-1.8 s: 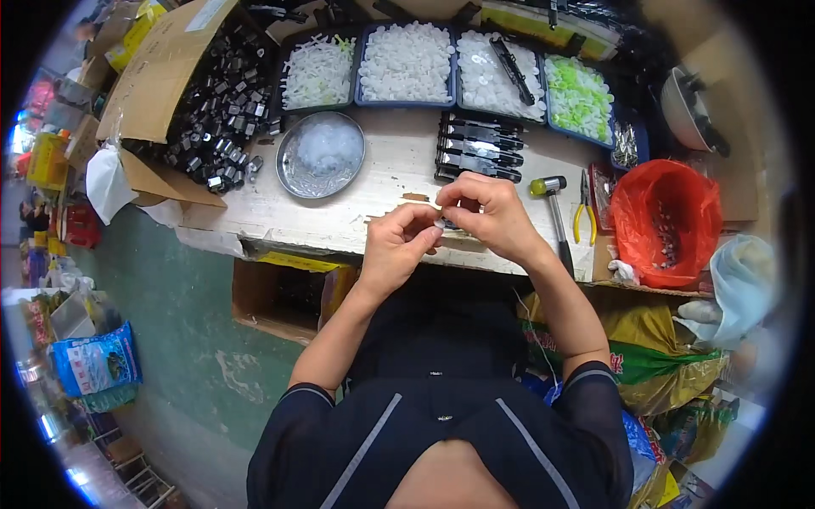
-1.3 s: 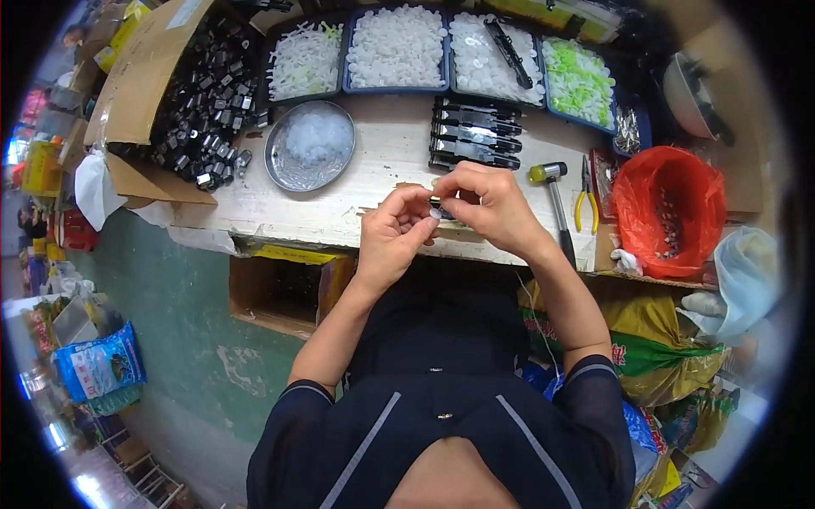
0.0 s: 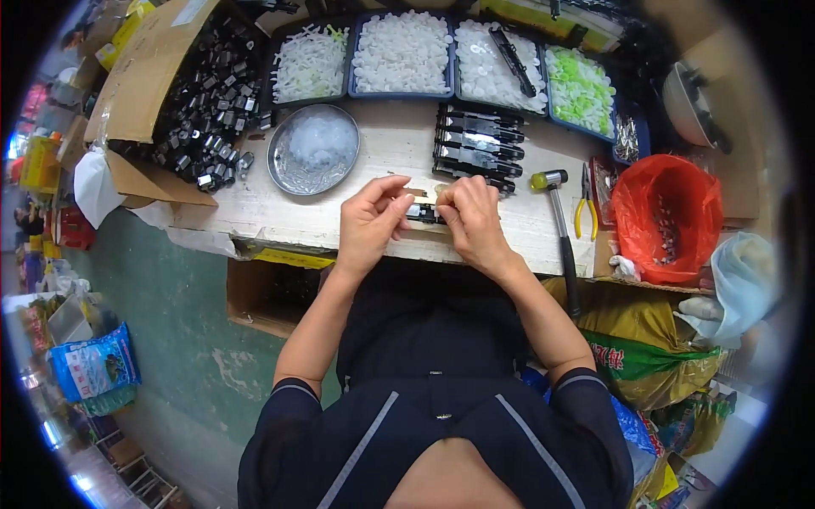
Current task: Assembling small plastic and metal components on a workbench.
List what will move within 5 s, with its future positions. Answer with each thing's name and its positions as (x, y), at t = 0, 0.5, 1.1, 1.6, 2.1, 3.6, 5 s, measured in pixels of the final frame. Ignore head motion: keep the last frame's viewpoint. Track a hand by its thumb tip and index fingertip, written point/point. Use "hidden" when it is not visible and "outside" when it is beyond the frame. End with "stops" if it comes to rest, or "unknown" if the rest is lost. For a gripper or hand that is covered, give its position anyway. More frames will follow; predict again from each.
left hand: (413, 200)/(413, 181) (419, 223)/(421, 196) (429, 210)/(420, 198) (483, 125)/(476, 112) (486, 76)/(488, 74) (487, 214)/(494, 209) (474, 208)/(478, 205)
right hand: (440, 207)/(445, 206) (437, 209)/(439, 207) (461, 201)/(457, 195) (603, 196)/(604, 183) (591, 175)/(593, 165) (490, 193)/(492, 193) (485, 195)/(481, 195)

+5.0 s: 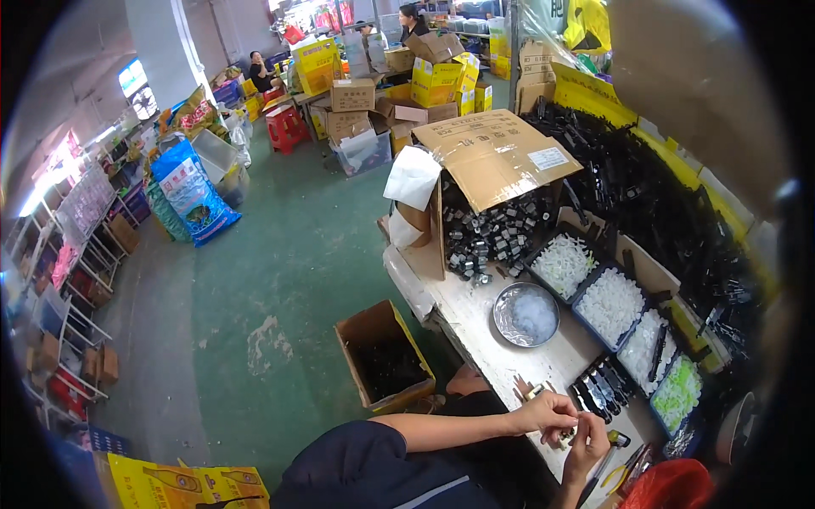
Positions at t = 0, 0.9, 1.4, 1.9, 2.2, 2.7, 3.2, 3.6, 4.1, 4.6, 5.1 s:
left hand: (574, 421)/(576, 422) (499, 330)/(484, 294) (210, 311)/(172, 273) (237, 300)/(194, 263) (179, 320)/(147, 285) (275, 285)/(237, 252) (523, 384)/(535, 371) (553, 403)/(563, 395) (570, 401)/(576, 400) (571, 405)/(577, 406) (563, 408)/(570, 406)
right hand: (584, 419)/(583, 417) (584, 422)/(586, 422) (577, 419)/(576, 422) (574, 417)/(573, 419) (574, 413)/(573, 416) (571, 412)/(571, 414) (557, 419)/(559, 419) (566, 429)/(566, 431) (559, 412)/(566, 406) (568, 411)/(572, 407) (564, 419)/(566, 421)

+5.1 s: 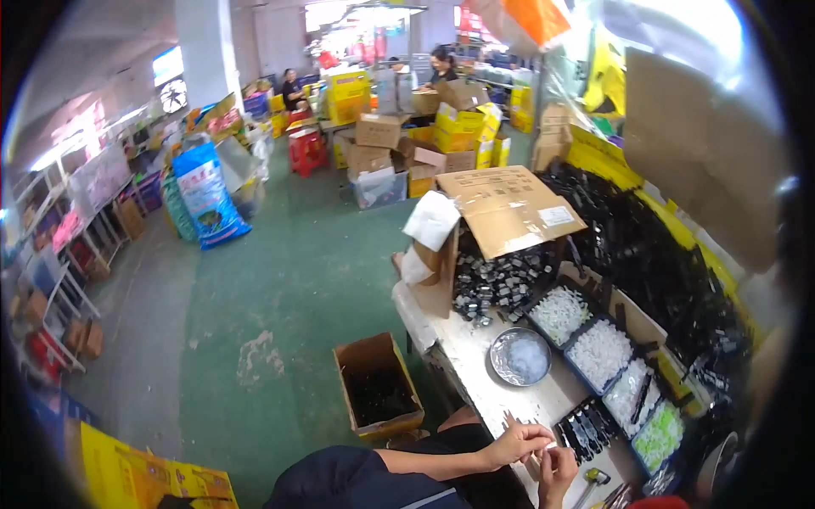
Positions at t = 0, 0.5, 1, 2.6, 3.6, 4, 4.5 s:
left hand: (548, 438)/(555, 438) (361, 364)/(327, 267) (450, 303)/(510, 168) (508, 441)/(520, 434) (531, 436)/(539, 431) (529, 444)/(539, 436) (526, 448)/(539, 438)

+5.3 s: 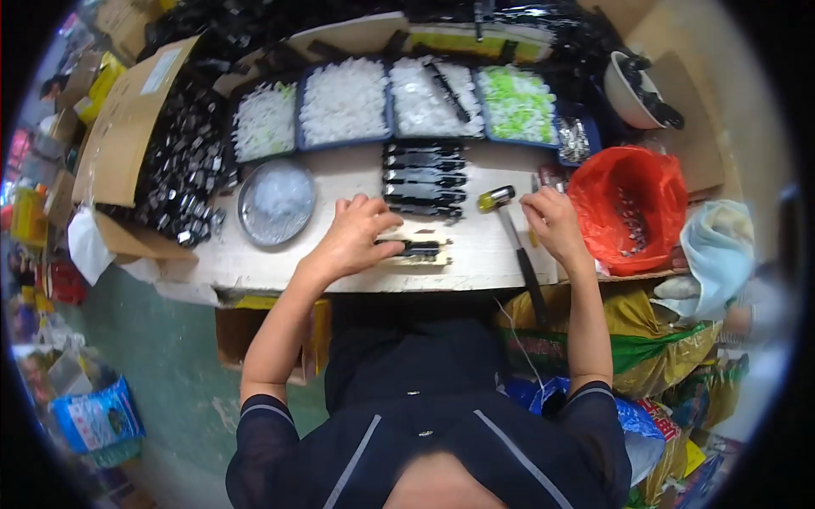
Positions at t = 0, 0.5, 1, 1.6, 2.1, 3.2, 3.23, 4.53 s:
small white plastic gear: hidden hidden hidden (418, 195) (398, 248) (405, 247) (404, 247) hidden
thin metal pin: hidden hidden hidden (539, 178) (404, 245) (412, 242) (412, 243) hidden
left hand: (400, 244)/(401, 224) (518, 123)/(512, 112) (508, 106)/(510, 101) (411, 194)/(422, 178) (384, 249)/(396, 232) (403, 255)/(404, 247) (403, 254)/(403, 248) (394, 257)/(391, 250)
right hand: (527, 210)/(526, 206) (558, 205)/(561, 200) (562, 201)/(557, 198) (542, 197)/(539, 191) (420, 246)/(412, 238) (419, 244)/(416, 236) (420, 246)/(418, 237) (408, 254)/(403, 249)

